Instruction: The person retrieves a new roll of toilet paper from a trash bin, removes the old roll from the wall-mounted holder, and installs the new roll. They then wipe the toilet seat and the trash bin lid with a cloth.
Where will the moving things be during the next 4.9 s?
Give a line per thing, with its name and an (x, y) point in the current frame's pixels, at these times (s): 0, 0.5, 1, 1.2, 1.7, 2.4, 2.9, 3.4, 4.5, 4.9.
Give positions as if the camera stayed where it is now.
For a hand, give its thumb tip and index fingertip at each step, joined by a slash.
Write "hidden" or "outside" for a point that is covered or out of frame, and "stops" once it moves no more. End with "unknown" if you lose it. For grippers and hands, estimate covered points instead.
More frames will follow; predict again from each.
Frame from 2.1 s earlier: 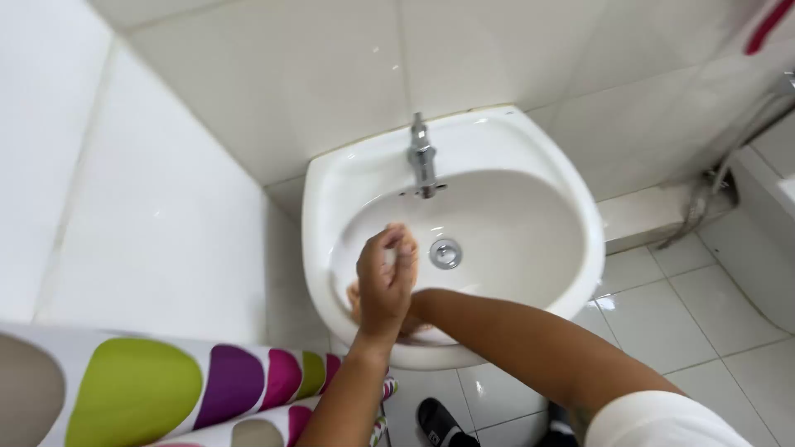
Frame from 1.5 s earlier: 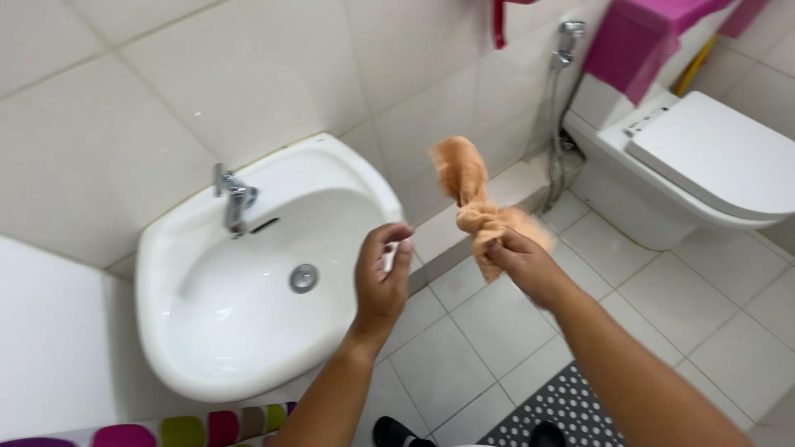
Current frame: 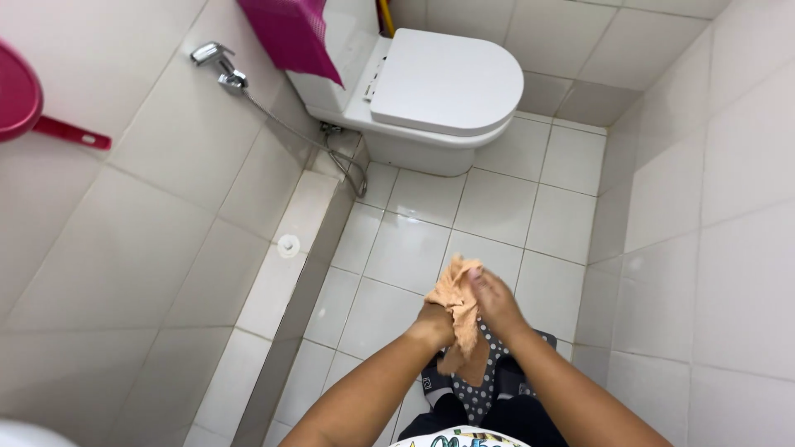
orange cloth: (460, 308) (400, 278) (544, 269) (617, 279) (582, 272) (593, 366) outside outside outside outside
left hand: (433, 281)/(448, 276) (462, 271)/(468, 278) (613, 326)/(564, 310) (633, 300)/(587, 315) (575, 255)/(547, 228) (612, 326)/(608, 314) outside outside unknown
right hand: (473, 270)/(456, 275) (442, 319)/(421, 332) (565, 222)/(558, 229) (614, 291)/(571, 269) (546, 262)/(532, 285) (605, 368)/(589, 351) outside outside outside outside

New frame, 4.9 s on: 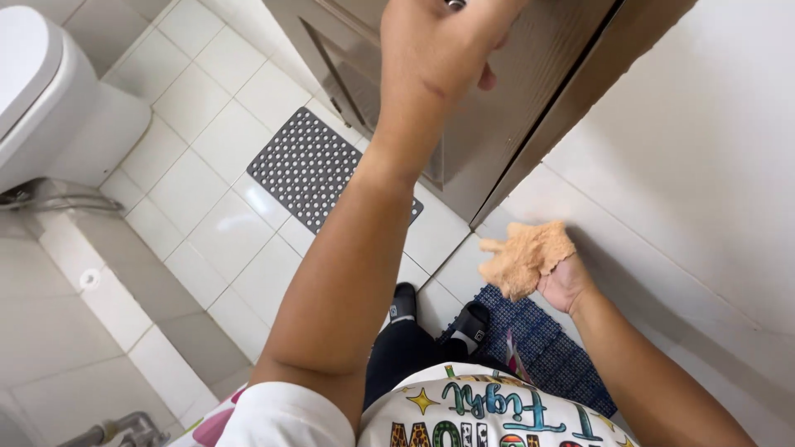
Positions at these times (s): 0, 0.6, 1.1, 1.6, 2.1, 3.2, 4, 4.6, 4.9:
orange cloth: (525, 257) (499, 227) (466, 233) (457, 175) (422, 185) (487, 162) (434, 186) (431, 170) (405, 177)
brown door with steel knob: (497, 106) (442, 122) (253, 222) (202, 218) (228, 192) stops
black lidded trash bin: hidden (530, 96) (530, 96) (530, 96) (530, 96) (486, 109) (457, 105) (449, 96) (418, 106)
white toilet paper roll: hidden (508, 98) (508, 98) (508, 98) (508, 98) (509, 103) (457, 131) (461, 126) (455, 131)
left hand: outside/(511, 21) (344, 68)/(365, 70) (83, 298)/(92, 242) (247, 306)/(251, 296) (394, 189)/(393, 196) (493, 138)/(479, 147) (435, 153)/(426, 170) (435, 141)/(431, 143) (408, 149)/(403, 153)
right hand: (545, 225)/(513, 230) (507, 197)/(484, 201) (468, 205)/(449, 213) (462, 149)/(437, 167) (420, 195)/(425, 192) (505, 117)/(509, 114) (450, 147)/(459, 139) (459, 142)/(473, 132) (454, 145)/(466, 139)

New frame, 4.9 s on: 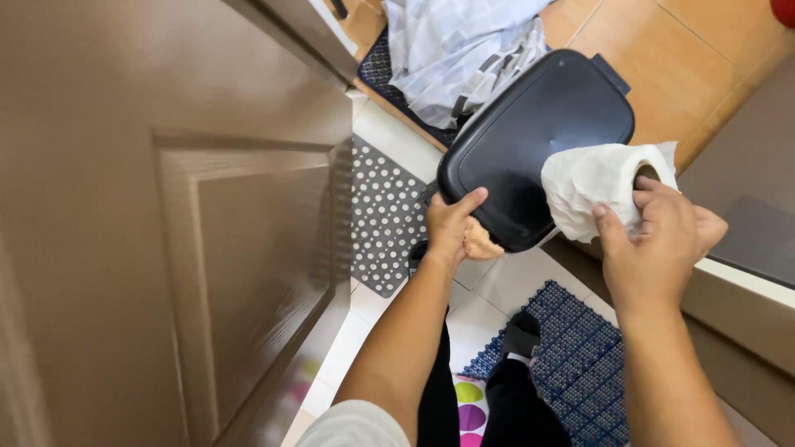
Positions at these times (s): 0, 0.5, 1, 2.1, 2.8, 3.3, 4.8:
orange cloth: (479, 241) (452, 373) outside outside outside outside outside
brown door with steel knob: (174, 211) (174, 211) (174, 211) outside outside outside hidden
black lidded trash bin: (532, 147) (455, 315) outside outside outside outside outside
white toilet paper roll: (604, 189) (523, 290) outside outside outside outside outside
left hand: (482, 190)/(468, 187) (430, 331)/(418, 323) outside outside outside outside outside
right hand: (600, 219)/(630, 212) (533, 302)/(550, 280) outside outside outside outside outside

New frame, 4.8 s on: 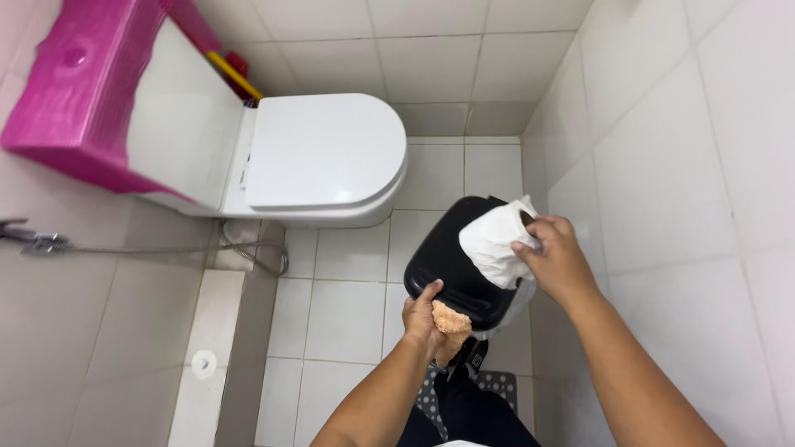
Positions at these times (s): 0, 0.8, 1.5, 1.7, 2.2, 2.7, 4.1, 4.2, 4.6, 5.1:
orange cloth: (450, 327) (477, 183) (446, 152) (445, 146) (438, 129) (368, 128) (375, 40) stops
black lidded trash bin: (462, 263) outside outside outside outside stops
white toilet paper roll: (499, 242) (511, 100) (513, 113) (508, 118) (502, 97) (494, 57) (511, 17) (513, 9) (524, 6) (517, 4)
left hand: (440, 282)/(428, 288) (469, 144)/(464, 160) (456, 120)/(446, 126) (450, 111)/(436, 115) (434, 94)/(420, 96) (383, 107)/(363, 107) (515, 55)/(506, 4) (512, 48)/outside (513, 32)/(480, 4) outside
right hand: (514, 242)/(526, 233) (516, 106)/(526, 101) (515, 119)/(521, 119) (512, 123)/(516, 122) (506, 103)/(512, 101) (508, 55)/(511, 57) outside/(537, 21) outside/(543, 14) outside/(560, 5) outside

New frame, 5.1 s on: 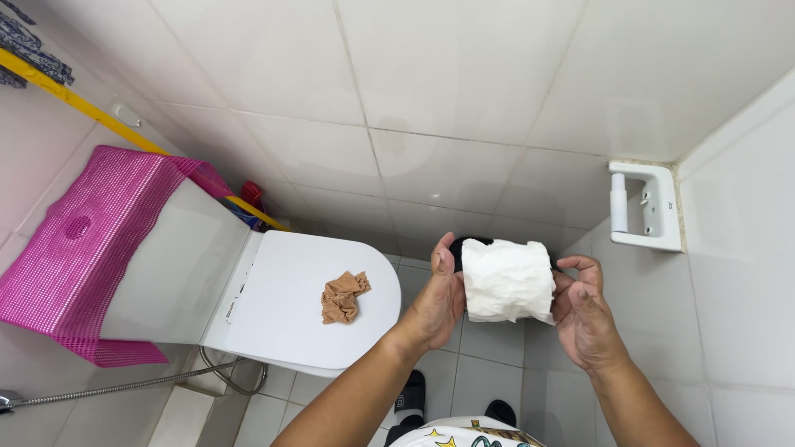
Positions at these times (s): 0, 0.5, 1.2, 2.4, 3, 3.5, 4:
left hand: (439, 250)/(452, 235) (446, 250)/(464, 236) (466, 292)/(474, 233) (476, 281)/(477, 238) (493, 302)/(488, 240) (513, 374)/(534, 304) (465, 283)/(439, 229)
right hand: (583, 286)/(564, 262) (572, 295)/(557, 270) (569, 307)/(576, 270) (517, 304)/(515, 292) (525, 311)/(527, 278) (553, 275)/(553, 251) (590, 262)/(569, 256)

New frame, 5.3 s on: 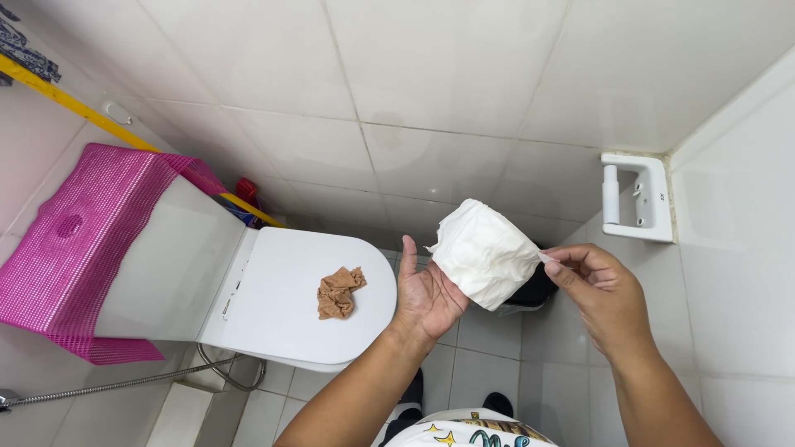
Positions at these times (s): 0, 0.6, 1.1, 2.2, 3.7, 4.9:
white toilet paper roll: (486, 253) (489, 256) (487, 256) (484, 249) (493, 263) (501, 284)
left hand: (401, 235)/(465, 238) (400, 239)/(472, 243) (398, 241)/(471, 241) (403, 239)/(464, 235) (435, 242)/(450, 236) (457, 257)/(460, 233)
right hand: (550, 265)/(545, 257) (537, 277)/(545, 254) (533, 277)/(537, 269) (522, 270)/(525, 265) (538, 230)/(545, 224) (524, 257)/(514, 227)

